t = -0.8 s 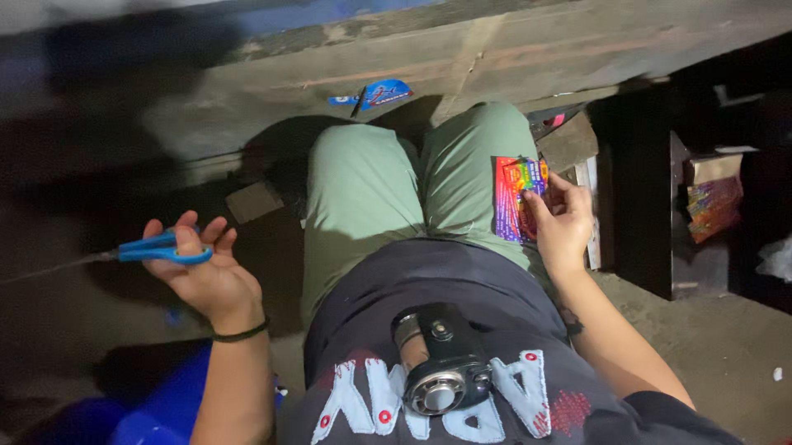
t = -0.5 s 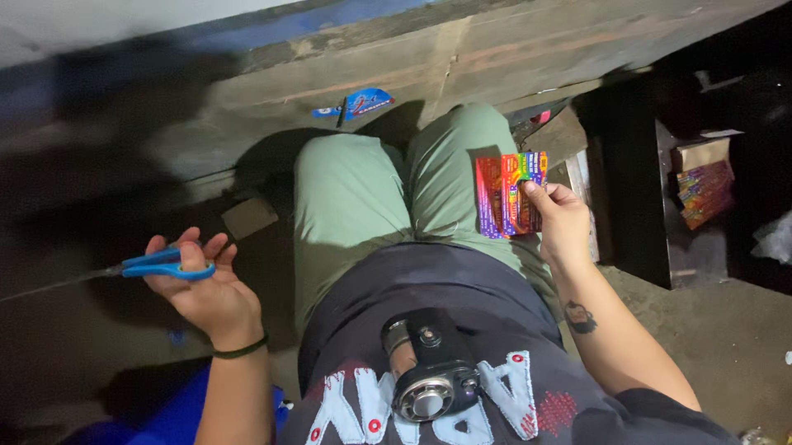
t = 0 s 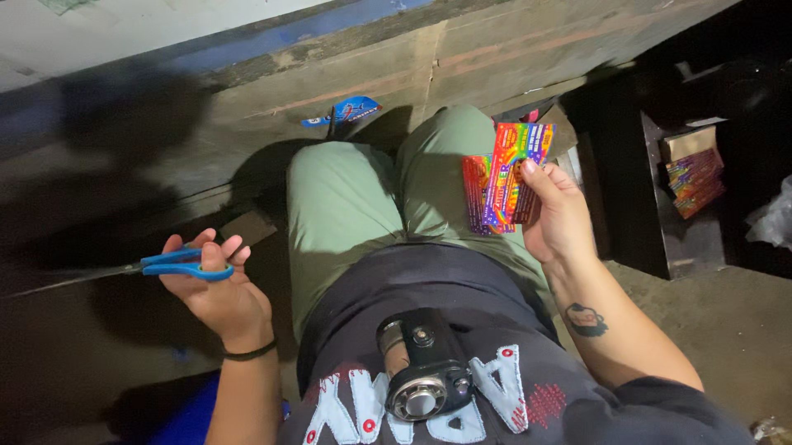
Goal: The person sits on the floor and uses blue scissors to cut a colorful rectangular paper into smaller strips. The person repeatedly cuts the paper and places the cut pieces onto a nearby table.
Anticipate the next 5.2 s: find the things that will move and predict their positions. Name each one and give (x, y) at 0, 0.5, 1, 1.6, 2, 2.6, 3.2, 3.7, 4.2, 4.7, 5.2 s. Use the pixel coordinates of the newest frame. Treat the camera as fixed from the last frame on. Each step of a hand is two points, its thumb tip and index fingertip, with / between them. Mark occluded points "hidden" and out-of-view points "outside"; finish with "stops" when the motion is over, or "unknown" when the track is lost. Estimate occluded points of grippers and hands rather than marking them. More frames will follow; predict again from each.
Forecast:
blue-handled scissors: (146, 266) (151, 267) (189, 259) (351, 205) (350, 211) (336, 226) (313, 217) (300, 212) (375, 175) (392, 176) (389, 174)
colorful rainbow-printed paper: (516, 173) (514, 178) (508, 194) outside hidden hidden hidden hidden hidden hidden hidden
colorful rainbow-printed paper: (483, 194) (483, 194) (483, 194) (483, 194) (483, 194) (483, 194) (494, 197) (503, 191) (487, 176) (462, 190) (479, 212)
left hand: (209, 246)/(173, 237) (221, 246)/(180, 239) (254, 248)/(218, 240) (377, 224)/(352, 207) (375, 225)/(346, 206) (360, 231)/(337, 212) (349, 229)/(320, 210) (338, 228)/(308, 207) (405, 219)/(385, 173) (431, 223)/(403, 173) (386, 248)/(374, 182)
right hand: (532, 166)/(529, 175) (530, 170)/(525, 180) (524, 183)/(522, 191) outside outside (443, 77)/(448, 26) (502, 202)/(520, 195) (516, 195)/(527, 202) (502, 182)/(506, 187) (480, 198)/(503, 170) (473, 207)/(455, 182)

